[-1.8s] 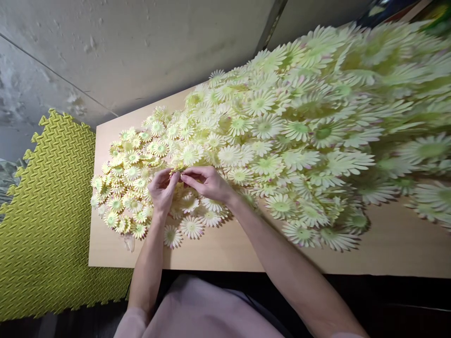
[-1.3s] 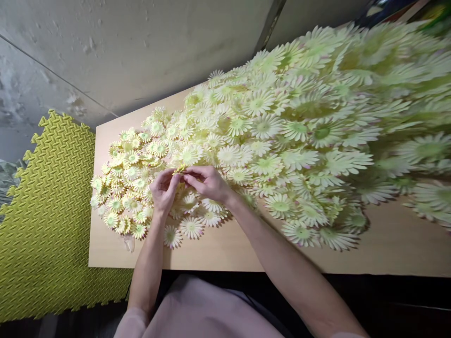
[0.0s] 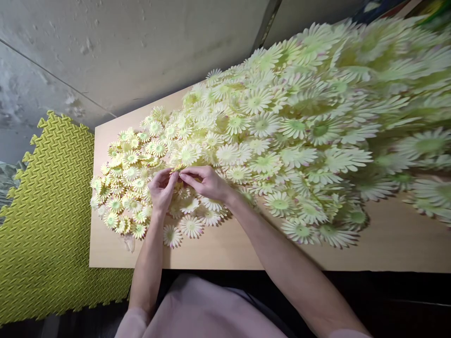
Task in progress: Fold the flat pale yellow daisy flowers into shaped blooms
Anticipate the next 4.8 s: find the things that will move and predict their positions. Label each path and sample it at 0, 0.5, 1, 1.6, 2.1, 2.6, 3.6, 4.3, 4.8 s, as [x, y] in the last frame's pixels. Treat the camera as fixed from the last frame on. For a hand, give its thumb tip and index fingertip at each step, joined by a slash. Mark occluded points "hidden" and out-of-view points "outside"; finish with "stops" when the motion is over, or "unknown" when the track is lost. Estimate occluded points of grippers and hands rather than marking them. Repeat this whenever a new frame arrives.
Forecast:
left hand: [178, 175]/[175, 171] [178, 175]/[175, 171] [178, 174]/[175, 171] [182, 177]/[179, 170] [167, 171]/[166, 174] [162, 170]/[163, 174] [178, 175]/[173, 172] [175, 176]/[173, 169] [171, 172]/[165, 167]
right hand: [181, 178]/[175, 180] [180, 178]/[175, 180] [181, 179]/[175, 180] [183, 177]/[178, 178] [185, 179]/[184, 182] [209, 148]/[202, 166] [179, 178]/[180, 181] [177, 186]/[181, 185] [180, 181]/[183, 184]

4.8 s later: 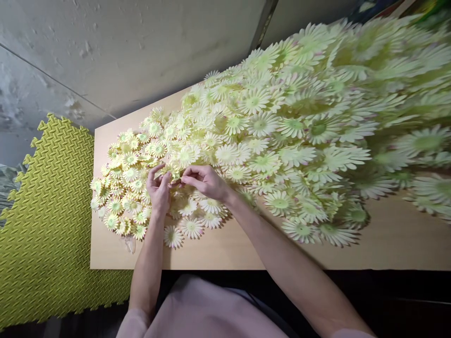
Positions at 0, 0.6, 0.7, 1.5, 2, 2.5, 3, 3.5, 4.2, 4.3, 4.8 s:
pale yellow daisy petal stack: [169, 176] [172, 172] [173, 172] [174, 175] [177, 176] [178, 176] [177, 175] [178, 175] [163, 176] [168, 176] [180, 173]
left hand: [171, 173]/[165, 167] [166, 171]/[158, 166] [170, 172]/[162, 166] [166, 172]/[160, 175] [180, 176]/[180, 175] [180, 177]/[179, 174] [178, 176]/[178, 173] [181, 177]/[181, 174] [165, 172]/[165, 173] [170, 173]/[170, 173] [180, 178]/[182, 172]
right hand: [180, 181]/[182, 184] [214, 144]/[205, 155] [199, 156]/[198, 165] [183, 174]/[183, 174] [182, 178]/[180, 178] [183, 178]/[179, 178] [183, 178]/[177, 176] [182, 177]/[180, 176] [209, 149]/[206, 163] [193, 163]/[193, 172] [181, 179]/[180, 177]

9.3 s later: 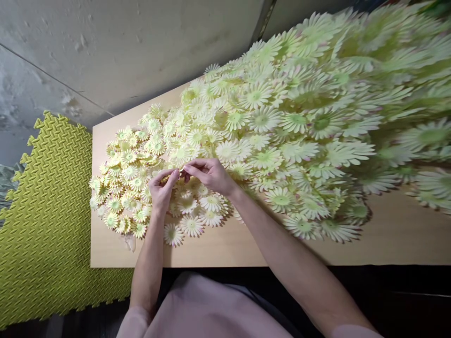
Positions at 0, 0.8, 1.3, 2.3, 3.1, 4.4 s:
pale yellow daisy petal stack: [179, 172] [175, 172] [176, 172] [168, 170] [182, 168] [181, 171]
left hand: [178, 173]/[178, 171] [176, 172]/[175, 170] [177, 172]/[178, 170] [162, 167]/[168, 157] [180, 177]/[176, 161] [181, 178]/[179, 170]
right hand: [183, 172]/[179, 173] [182, 177]/[179, 171] [182, 178]/[180, 170] [192, 160]/[190, 149] [187, 175]/[188, 179] [184, 176]/[183, 178]

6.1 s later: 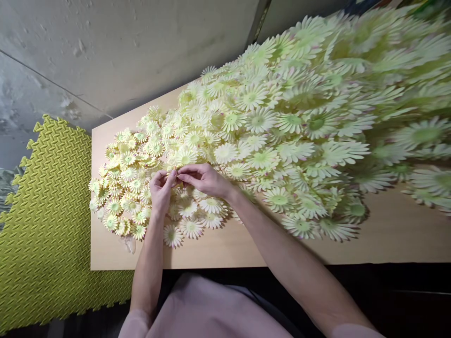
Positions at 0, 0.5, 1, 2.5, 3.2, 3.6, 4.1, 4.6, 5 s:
left hand: [175, 173]/[172, 177] [174, 173]/[173, 177] [183, 177]/[176, 169] [175, 173]/[172, 173] [165, 170]/[162, 172] [175, 173]/[175, 175] [170, 172]/[171, 176] [174, 174]/[173, 173] [174, 174]/[174, 173]
right hand: [178, 179]/[173, 178] [178, 179]/[172, 178] [180, 176]/[176, 176] [179, 174]/[178, 177] [210, 146]/[208, 166] [177, 180]/[176, 177] [177, 182]/[175, 180] [181, 176]/[178, 180] [180, 178]/[177, 178]

